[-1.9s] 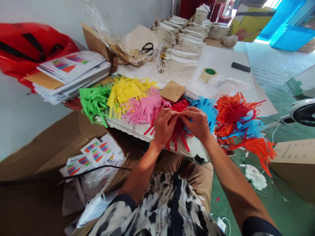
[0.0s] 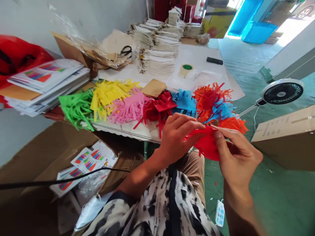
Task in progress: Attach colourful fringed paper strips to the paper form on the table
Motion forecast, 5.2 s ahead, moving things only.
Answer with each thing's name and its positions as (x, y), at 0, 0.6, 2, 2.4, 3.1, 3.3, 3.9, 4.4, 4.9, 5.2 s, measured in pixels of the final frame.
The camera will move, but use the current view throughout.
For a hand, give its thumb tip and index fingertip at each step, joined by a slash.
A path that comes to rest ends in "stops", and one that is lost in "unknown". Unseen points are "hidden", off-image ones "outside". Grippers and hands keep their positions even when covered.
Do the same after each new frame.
red fringed paper strip: (207, 141) (197, 171) (189, 143) (192, 147) (190, 148) (189, 146) (186, 140) (190, 140) (190, 140) (183, 139)
left hand: (208, 132)/(205, 129) (205, 151)/(199, 147) (163, 130)/(160, 130) (188, 153)/(194, 144) (182, 150)/(189, 144) (183, 151)/(186, 147) (180, 137)/(176, 139) (182, 138)/(187, 136) (181, 145)/(187, 145) (158, 129)/(162, 132)
right hand: (215, 135)/(213, 128) (214, 155)/(210, 159) (199, 155)/(193, 145) (201, 157)/(194, 146) (199, 158)/(193, 146) (199, 154)/(193, 148) (196, 142)/(200, 148) (199, 142)/(202, 144) (195, 152)/(191, 143) (195, 151)/(192, 144)

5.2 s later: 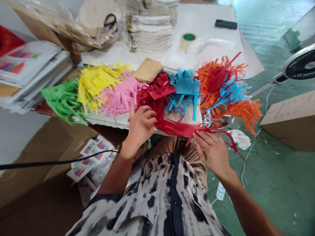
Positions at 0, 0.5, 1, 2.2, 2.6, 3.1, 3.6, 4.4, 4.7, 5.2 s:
red fringed paper strip: (183, 130) (191, 131) (188, 132) (183, 131) (190, 132) (188, 130) (188, 130) (189, 131) (188, 130) (186, 129)
left hand: (154, 121)/(158, 124) (183, 144)/(190, 137) (181, 136)/(181, 136) (167, 123)/(167, 118) (187, 134)/(188, 133) (182, 129)/(177, 128) (182, 126)/(183, 124) (185, 130)/(183, 130) (185, 129)/(182, 128) (178, 125)/(180, 123)
right hand: (196, 143)/(193, 135) (199, 143)/(195, 135) (197, 139)/(195, 138) (201, 141)/(195, 135) (195, 136)/(194, 133) (196, 130)/(198, 132) (196, 131)/(193, 130) (195, 133)/(194, 132) (194, 130)/(194, 131) (196, 129)/(197, 130)

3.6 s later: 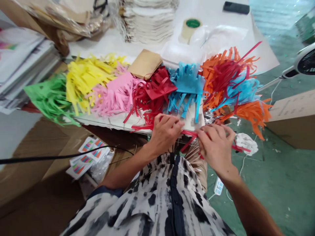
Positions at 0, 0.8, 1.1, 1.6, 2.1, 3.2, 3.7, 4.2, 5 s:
red fringed paper strip: (189, 133) (191, 134) (189, 133) (187, 132) (185, 137) (182, 163) (174, 154) (171, 155) (145, 127)
left hand: (183, 130)/(184, 127) (186, 133)/(184, 133) (186, 132)/(183, 131) (179, 127)/(180, 126) (180, 146)/(184, 142) (194, 157)/(188, 151) (189, 142)/(181, 137) (181, 139)/(177, 132) (149, 103)/(151, 106)
right hand: (198, 136)/(195, 133) (197, 138)/(196, 136) (196, 134)/(196, 134) (198, 132)/(200, 133) (189, 141)/(186, 140) (194, 142)/(190, 142) (191, 128)/(183, 125) (183, 128)/(180, 131) (185, 60)/(185, 59)

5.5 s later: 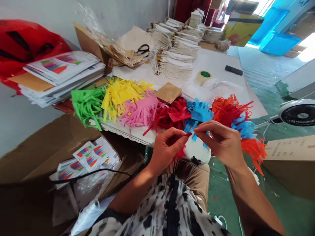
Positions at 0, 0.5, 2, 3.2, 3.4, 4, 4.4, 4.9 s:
red fringed paper strip: (180, 144) (188, 153) (194, 162) (232, 126) (257, 97) (227, 111) stops
left hand: (190, 138)/(187, 139) (203, 156)/(201, 156) (209, 167)/(205, 159) (196, 153)/(195, 152) (178, 134)/(178, 136) (142, 104)/(141, 104) (149, 113)/(149, 113) (143, 114)/(143, 116)
right hand: (197, 132)/(194, 131) (206, 154)/(205, 153) (210, 166)/(211, 159) (273, 121)/(254, 122) (270, 110)/(265, 96) (208, 117)/(207, 110) (161, 116)/(158, 111) (234, 164)/(233, 158)

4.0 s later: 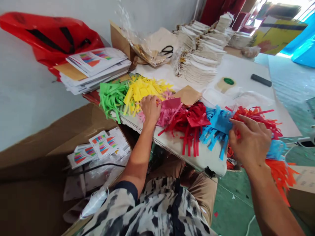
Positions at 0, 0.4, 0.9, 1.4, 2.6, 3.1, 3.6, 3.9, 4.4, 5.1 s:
pink fringed paper strip: (166, 108) (170, 110) (166, 112) (166, 113) (160, 108) (178, 100) (235, 118) (236, 160) (242, 222) (214, 165)
left hand: (161, 103)/(160, 103) (169, 114)/(169, 113) (164, 114)/(163, 116) (165, 118)/(165, 118) (157, 111)/(161, 118) (154, 107)/(156, 120) (174, 117)/(174, 107) (246, 167)/(232, 150) (247, 216)/(231, 199) (212, 163)/(212, 145)
right hand: (232, 127)/(231, 120) (182, 119)/(179, 113) (255, 184)/(254, 177) (238, 159)/(238, 158) (167, 111)/(166, 113) (192, 90)/(193, 90) (263, 124)/(268, 121) (256, 164)/(256, 165) (260, 206)/(232, 160) (221, 161)/(224, 159)

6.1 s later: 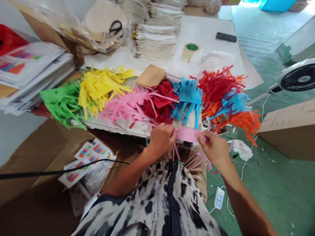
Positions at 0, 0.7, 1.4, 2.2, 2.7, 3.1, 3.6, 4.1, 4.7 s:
pink fringed paper strip: (187, 135) (194, 136) (189, 134) (190, 140) (188, 139) (187, 137) (189, 138) (192, 139) (192, 137)
left hand: (176, 131)/(173, 134) (185, 138)/(192, 135) (180, 144)/(182, 139) (183, 144)/(182, 143) (177, 135)/(173, 137) (176, 133)/(172, 136) (183, 142)/(187, 142) (182, 143)/(187, 142) (187, 137)/(185, 138)
right hand: (197, 135)/(200, 139) (198, 133)/(204, 139) (196, 147)/(194, 141) (202, 149)/(199, 147) (199, 140)/(202, 143) (197, 136)/(203, 142) (199, 147)/(191, 141) (198, 144)/(197, 141) (194, 141)/(194, 138)

